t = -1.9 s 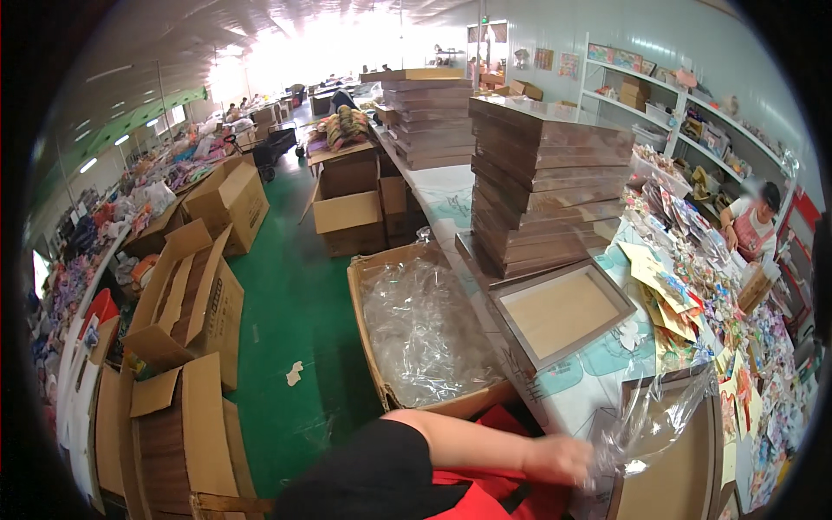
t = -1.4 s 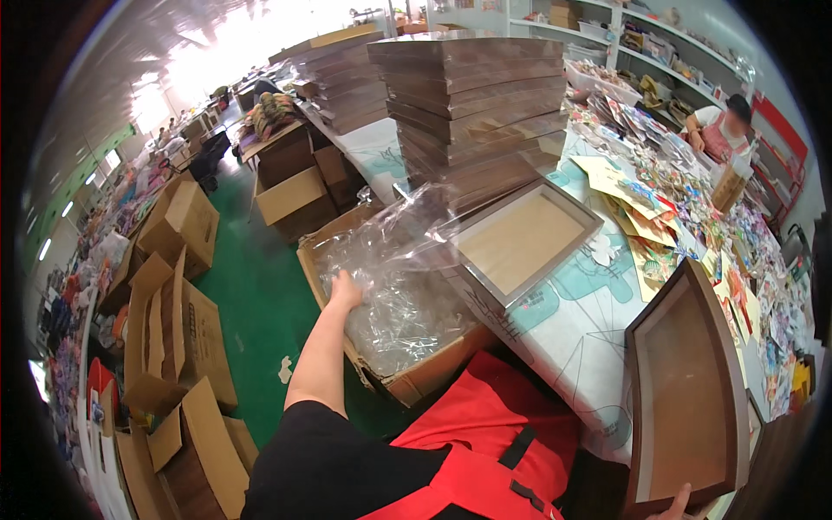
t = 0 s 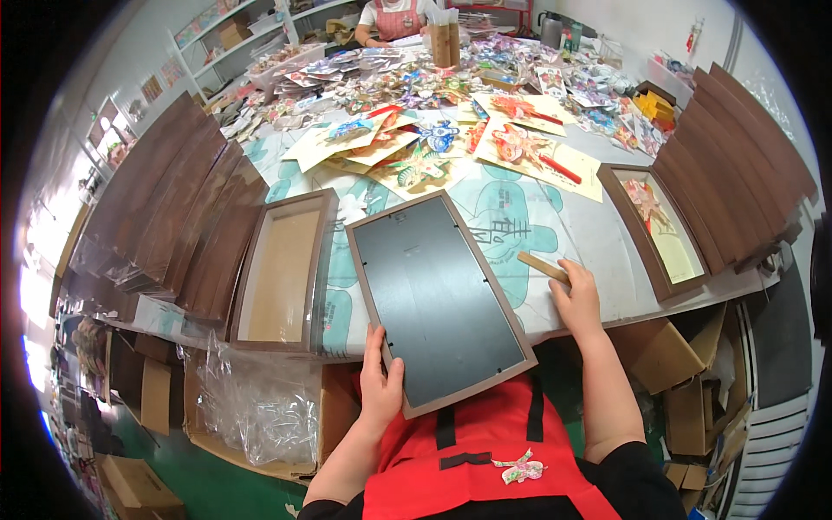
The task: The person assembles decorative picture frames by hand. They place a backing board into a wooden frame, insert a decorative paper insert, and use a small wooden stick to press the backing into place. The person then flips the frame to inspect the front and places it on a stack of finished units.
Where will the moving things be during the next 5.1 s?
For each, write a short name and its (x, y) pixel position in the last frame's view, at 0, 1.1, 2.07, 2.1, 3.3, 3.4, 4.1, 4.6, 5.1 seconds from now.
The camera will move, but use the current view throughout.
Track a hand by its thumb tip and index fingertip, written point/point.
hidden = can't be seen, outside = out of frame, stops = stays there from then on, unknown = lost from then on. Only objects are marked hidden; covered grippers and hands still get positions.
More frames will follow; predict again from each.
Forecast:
brown wooden picture frame: (437, 302) (447, 280) (448, 279) (449, 279) (450, 299) stops
black backing board: (437, 302) (447, 280) (448, 279) (449, 279) (450, 299) stops
flat wooden stick: (543, 268) (513, 344) (519, 357) (519, 356) (431, 260) (425, 252) (411, 244) (440, 223) (458, 231)
left hand: (397, 362)/(378, 328) (465, 379)/(459, 343) (492, 371)/(490, 351) (491, 371)/(489, 348) (405, 348)/(389, 315) (398, 320)/(377, 293) (398, 280)/(387, 258) stops
right hand: (556, 281)/(560, 268) (538, 338)/(544, 337) (549, 355)/(550, 351) (550, 353)/(550, 348) (451, 269)/(437, 262) (444, 259)/(432, 252) (432, 255)/(414, 244) (450, 242)/(437, 220) (471, 247)/(465, 231)

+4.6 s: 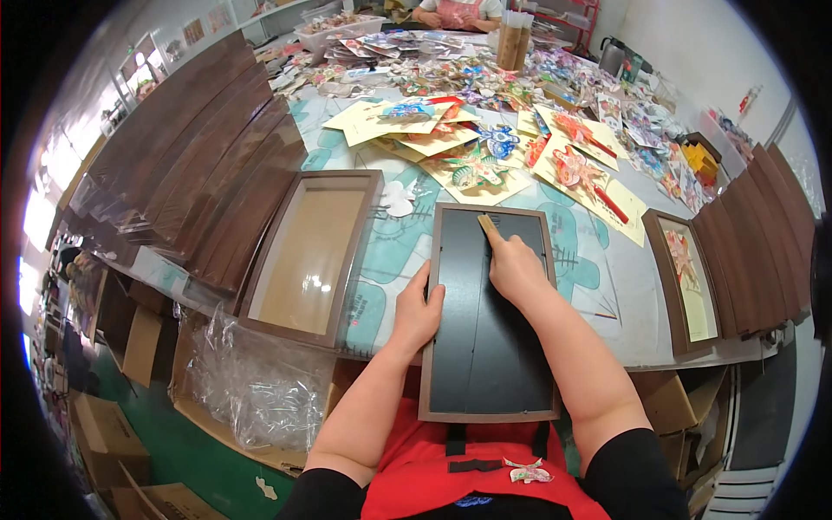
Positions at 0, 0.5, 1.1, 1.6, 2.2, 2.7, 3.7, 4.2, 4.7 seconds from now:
black backing board: (491, 312) (494, 313) (492, 318) (500, 314) (490, 311) (489, 310) (493, 297) (497, 291) (493, 304)
flat wooden stick: (493, 234) (513, 248) (536, 267) (529, 299) (513, 254) (514, 257) (521, 317) (535, 310) (601, 297)
left hand: (440, 287)/(432, 261) (437, 285)/(428, 260) (440, 294)/(428, 266) (465, 293)/(457, 265) (513, 249)/(510, 247) (512, 250)/(514, 246) (525, 319)/(528, 308) (530, 316)/(533, 308) (429, 324)/(409, 285)
right hand: (500, 256)/(490, 229) (523, 268)/(519, 249) (539, 290)/(540, 274) (527, 328)/(538, 301) (532, 315)/(546, 279) (531, 320)/(548, 283) (549, 312)/(551, 288) (557, 313)/(564, 289) (604, 317)/(612, 301)

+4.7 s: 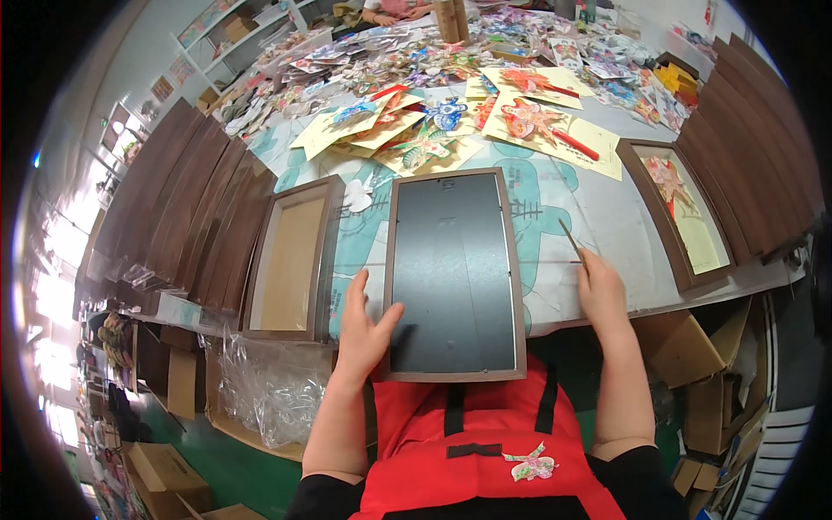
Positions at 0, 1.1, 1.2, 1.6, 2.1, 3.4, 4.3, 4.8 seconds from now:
brown wooden picture frame: (454, 273) (459, 274) (458, 272) (459, 274) (457, 275) (456, 277) (465, 273) (475, 259)
black backing board: (454, 273) (464, 278) (463, 278) (461, 282) (457, 281) (464, 273) (305, 233) (309, 267)
flat wooden stick: (572, 243) (585, 266) stops
left hand: (391, 304)/(366, 273) (399, 226)/(390, 226) (399, 225)/(390, 225) (430, 190)/(423, 183) (421, 194)/(402, 172) (461, 350)/(456, 312) (251, 298)/(269, 266) (298, 296)/(281, 258)
right hand: (579, 263)/(584, 245) (499, 208)/(514, 216) (500, 208)/(514, 216) (498, 210)/(510, 218) (496, 209)/(509, 220) (532, 283)/(531, 276) (532, 288)/(531, 279) (572, 203)/(578, 188)

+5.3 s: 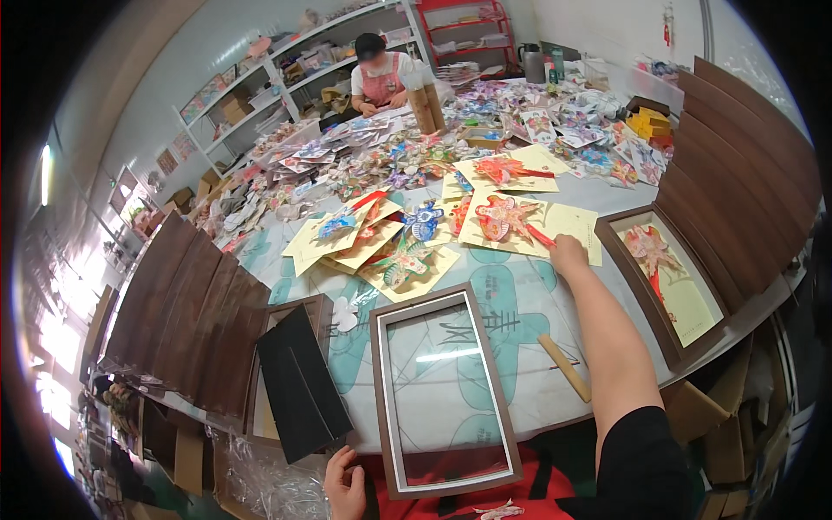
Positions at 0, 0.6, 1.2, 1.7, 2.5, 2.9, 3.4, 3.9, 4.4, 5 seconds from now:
yellow card with red kite and tassel: (526, 226) (557, 307) (550, 326) (549, 304) (377, 490) (398, 486) (405, 457) (461, 399) (463, 399) (433, 401)
clear plastic wrap: (270, 484) (270, 484) (270, 484) (270, 484) (270, 484) (270, 484) (270, 484) (270, 484) (279, 467) (262, 506)
left hand: (358, 471)/(353, 454) (427, 424)/(432, 398) (485, 428)/(493, 402) (531, 352)/(522, 322) (279, 427)/(293, 400) (315, 404)/(312, 379) (409, 473)/(402, 459) (263, 475)/(263, 466) (331, 455)/(327, 446) (274, 468)/(272, 459)
right hand: (553, 243)/(555, 247) (561, 269)/(556, 264) (621, 303)/(623, 293) (627, 315)/(630, 305) (578, 369)/(569, 353) (477, 450)/(467, 432) (477, 443)/(469, 430) (533, 404)/(523, 389) (537, 408)/(528, 390) (507, 420)/(496, 401)

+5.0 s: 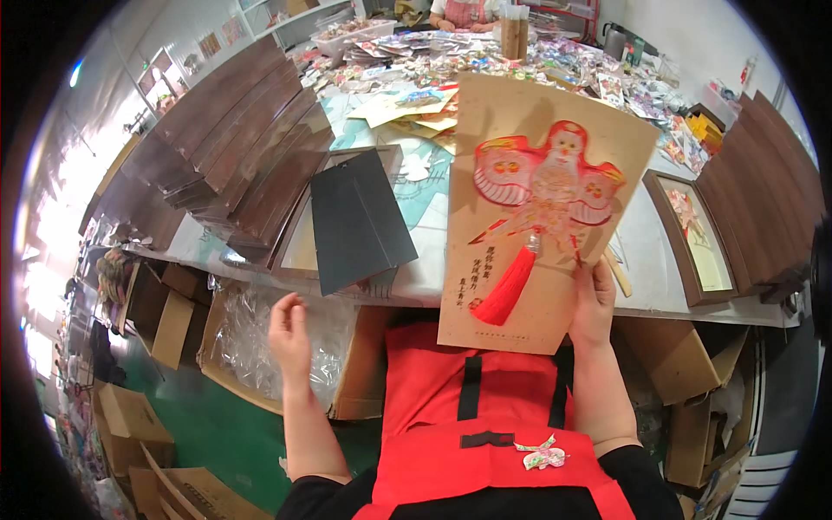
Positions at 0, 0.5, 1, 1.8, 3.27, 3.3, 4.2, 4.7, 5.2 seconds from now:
black backing board: (359, 222) (359, 222) (359, 222) (359, 222) (359, 222) (359, 222) (357, 221) (378, 214) (504, 233)
yellow card with red kite and tassel: (539, 214) (506, 244) (649, 306) (666, 284) (518, 259) (519, 260) (510, 248) (503, 246) hidden
left hand: (297, 307)/(297, 296) (438, 272)/(442, 250) (577, 297)/(588, 286) (496, 253)/(507, 235) (401, 316)/(403, 302) (400, 316)/(402, 303) (372, 271)/(382, 267) (391, 268)/(403, 265) (490, 335)/(488, 344)
right hand: (582, 265)/(575, 247) (561, 275)/(550, 258) (642, 255)/(621, 244) (707, 312)/(711, 297) (574, 221)/(568, 212) (574, 219)/(568, 211) (555, 212)/(557, 208) (523, 259)/(534, 228) (570, 248)/(557, 227)

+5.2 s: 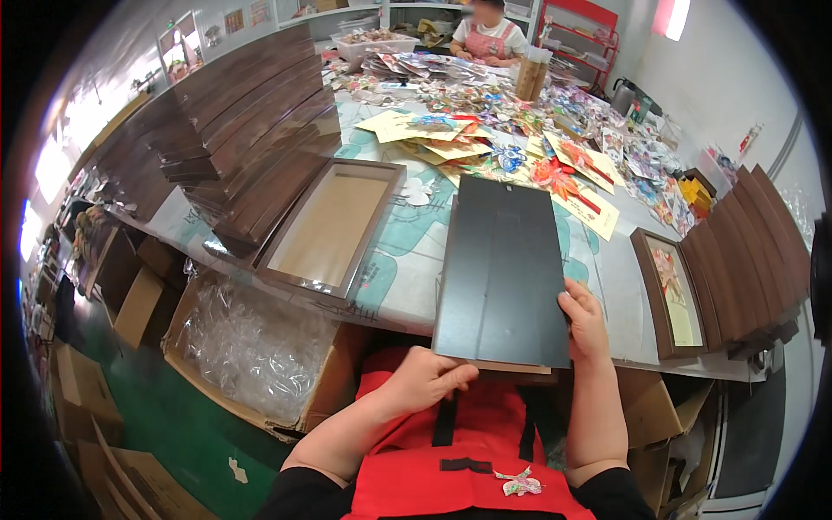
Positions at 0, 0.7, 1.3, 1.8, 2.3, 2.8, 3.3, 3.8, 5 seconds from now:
left hand: (474, 370)/(470, 378) (473, 365)/(459, 317) (477, 355)/(462, 309) (481, 357)/(464, 315) (467, 360)/(449, 320) (490, 364)/(497, 328) (488, 358)/(503, 340) (491, 356)/(500, 345) (489, 352)/(499, 337)
right hand: (560, 295)/(549, 274) (548, 309)/(554, 288) (540, 351)/(546, 322) (538, 358)/(544, 337) (536, 370)/(544, 338) (536, 372)/(544, 342) (535, 378)/(545, 366) (523, 373)/(527, 362) (527, 375)/(530, 361)

